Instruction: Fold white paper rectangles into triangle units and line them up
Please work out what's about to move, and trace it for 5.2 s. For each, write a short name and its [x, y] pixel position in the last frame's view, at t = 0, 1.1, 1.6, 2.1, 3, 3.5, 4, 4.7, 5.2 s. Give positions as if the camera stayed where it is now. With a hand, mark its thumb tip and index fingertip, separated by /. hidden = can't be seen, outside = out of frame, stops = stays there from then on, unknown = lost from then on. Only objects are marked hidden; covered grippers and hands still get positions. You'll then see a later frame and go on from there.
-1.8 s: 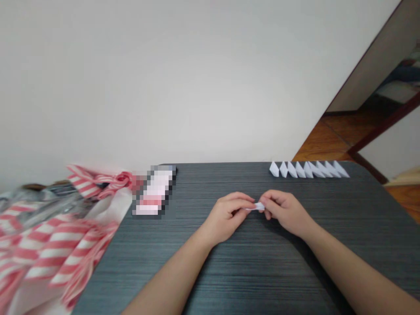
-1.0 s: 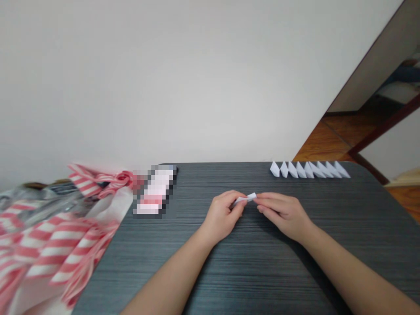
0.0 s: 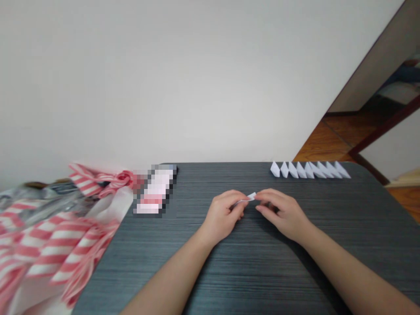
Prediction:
folded white paper: [249, 198] [251, 202] [252, 201] [252, 201] [249, 206] [248, 206] [248, 206] [247, 209] [246, 217]
left hand: [247, 202]/[252, 205] [250, 207]/[256, 210] [250, 207]/[255, 211] [249, 206]/[255, 209] [253, 209]/[255, 209] [251, 207]/[254, 209] [253, 209]/[256, 212] [254, 209]/[254, 223] [256, 208]/[254, 220]
right hand: [259, 208]/[253, 201] [259, 204]/[254, 207] [261, 201]/[258, 206] [261, 200]/[259, 205] [259, 206]/[256, 208] [257, 205]/[255, 206] [257, 207]/[257, 214] [256, 210]/[255, 213] [260, 210]/[253, 217]

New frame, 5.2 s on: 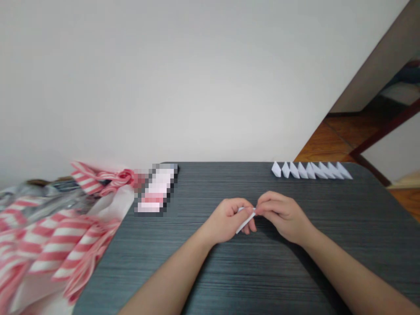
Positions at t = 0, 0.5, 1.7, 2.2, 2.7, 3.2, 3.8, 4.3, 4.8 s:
folded white paper: [247, 217] [249, 213] [250, 214] [251, 216] [255, 211] [257, 202] [256, 203] [251, 200] [251, 199]
left hand: [257, 209]/[255, 220] [254, 209]/[253, 220] [256, 210]/[254, 222] [250, 202]/[255, 199] [255, 215]/[257, 217] [252, 210]/[253, 216] [256, 211]/[261, 203] [251, 205]/[255, 200] [250, 205]/[254, 204]
right hand: [261, 210]/[254, 217] [260, 206]/[257, 208] [257, 210]/[261, 220] [261, 206]/[266, 215] [257, 209]/[259, 219] [266, 200]/[266, 208] [262, 202]/[263, 211] [265, 203]/[258, 198] [264, 203]/[256, 200]

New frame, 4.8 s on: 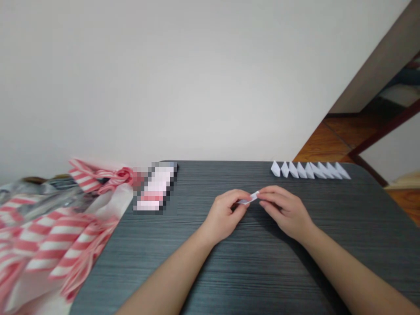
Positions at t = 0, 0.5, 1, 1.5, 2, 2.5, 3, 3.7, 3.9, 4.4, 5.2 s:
left hand: [249, 204]/[254, 203] [247, 202]/[256, 202] [252, 208]/[259, 205] [252, 208]/[260, 207] [252, 208]/[260, 206] [252, 208]/[261, 207] [252, 207]/[261, 206] [252, 209]/[261, 207] [252, 211]/[258, 199] [252, 210]/[260, 208] [252, 208]/[258, 209]
right hand: [263, 203]/[255, 199] [261, 205]/[254, 200] [261, 201]/[256, 202] [262, 200]/[260, 203] [263, 200]/[259, 204] [263, 200]/[259, 205] [264, 199]/[262, 203] [265, 200]/[260, 204] [266, 199]/[260, 204] [262, 201]/[262, 203] [260, 206]/[258, 209]

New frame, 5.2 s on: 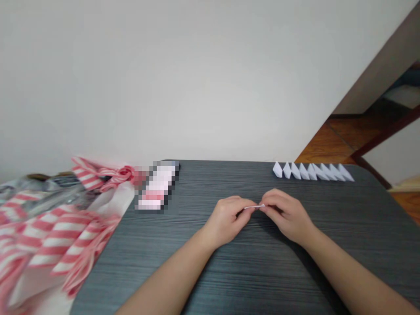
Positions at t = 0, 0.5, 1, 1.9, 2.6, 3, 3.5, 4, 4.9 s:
folded white paper: [254, 207] [250, 209] [249, 210] [247, 219] [249, 216] [249, 216] [251, 215] [252, 215] [254, 211]
left hand: [254, 210]/[260, 211] [254, 211]/[257, 217] [257, 209]/[256, 217] [260, 209]/[256, 220] [259, 211]/[257, 221] [259, 211]/[256, 221] [257, 209]/[256, 220] [258, 205]/[256, 213] [253, 205]/[253, 205]
right hand: [262, 208]/[260, 211] [260, 209]/[261, 215] [259, 207]/[258, 213] [263, 214]/[256, 223] [259, 214]/[261, 222] [258, 213]/[262, 222] [259, 212]/[263, 223] [260, 212]/[265, 223] [264, 208]/[270, 218]

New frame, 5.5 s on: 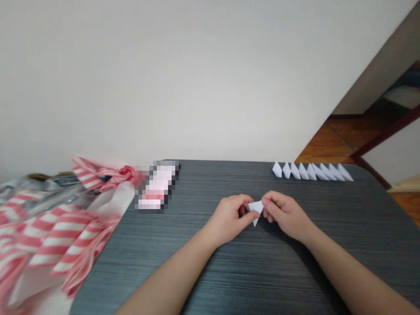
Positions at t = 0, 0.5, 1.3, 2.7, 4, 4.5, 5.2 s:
left hand: [259, 214]/[257, 210] [258, 212]/[259, 210] [261, 215]/[260, 210] [258, 211]/[258, 203] [258, 214]/[253, 214] [258, 211]/[252, 216] [258, 216]/[252, 223]
right hand: [262, 203]/[263, 212] [258, 210]/[258, 209] [259, 211]/[259, 209] [261, 207]/[256, 200] [258, 210]/[258, 212] [259, 208]/[262, 217] [260, 206]/[262, 216]

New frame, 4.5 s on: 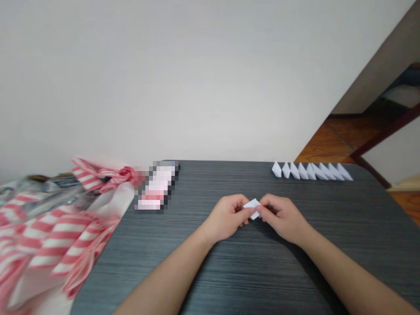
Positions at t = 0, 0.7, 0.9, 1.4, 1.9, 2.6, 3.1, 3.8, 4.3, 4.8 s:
left hand: [257, 211]/[251, 216] [257, 215]/[251, 222] [257, 215]/[250, 220] [254, 207]/[252, 219] [253, 203]/[253, 220] [252, 203]/[251, 217] [252, 203]/[253, 212] [250, 200]/[251, 211] [253, 203]/[252, 218] [253, 203]/[254, 218]
right hand: [258, 208]/[261, 216] [259, 205]/[261, 216] [258, 205]/[260, 214] [256, 208]/[264, 220] [257, 206]/[262, 218] [257, 208]/[264, 220] [256, 212]/[264, 224] [256, 214]/[256, 207] [258, 209]/[258, 213] [261, 207]/[259, 210]

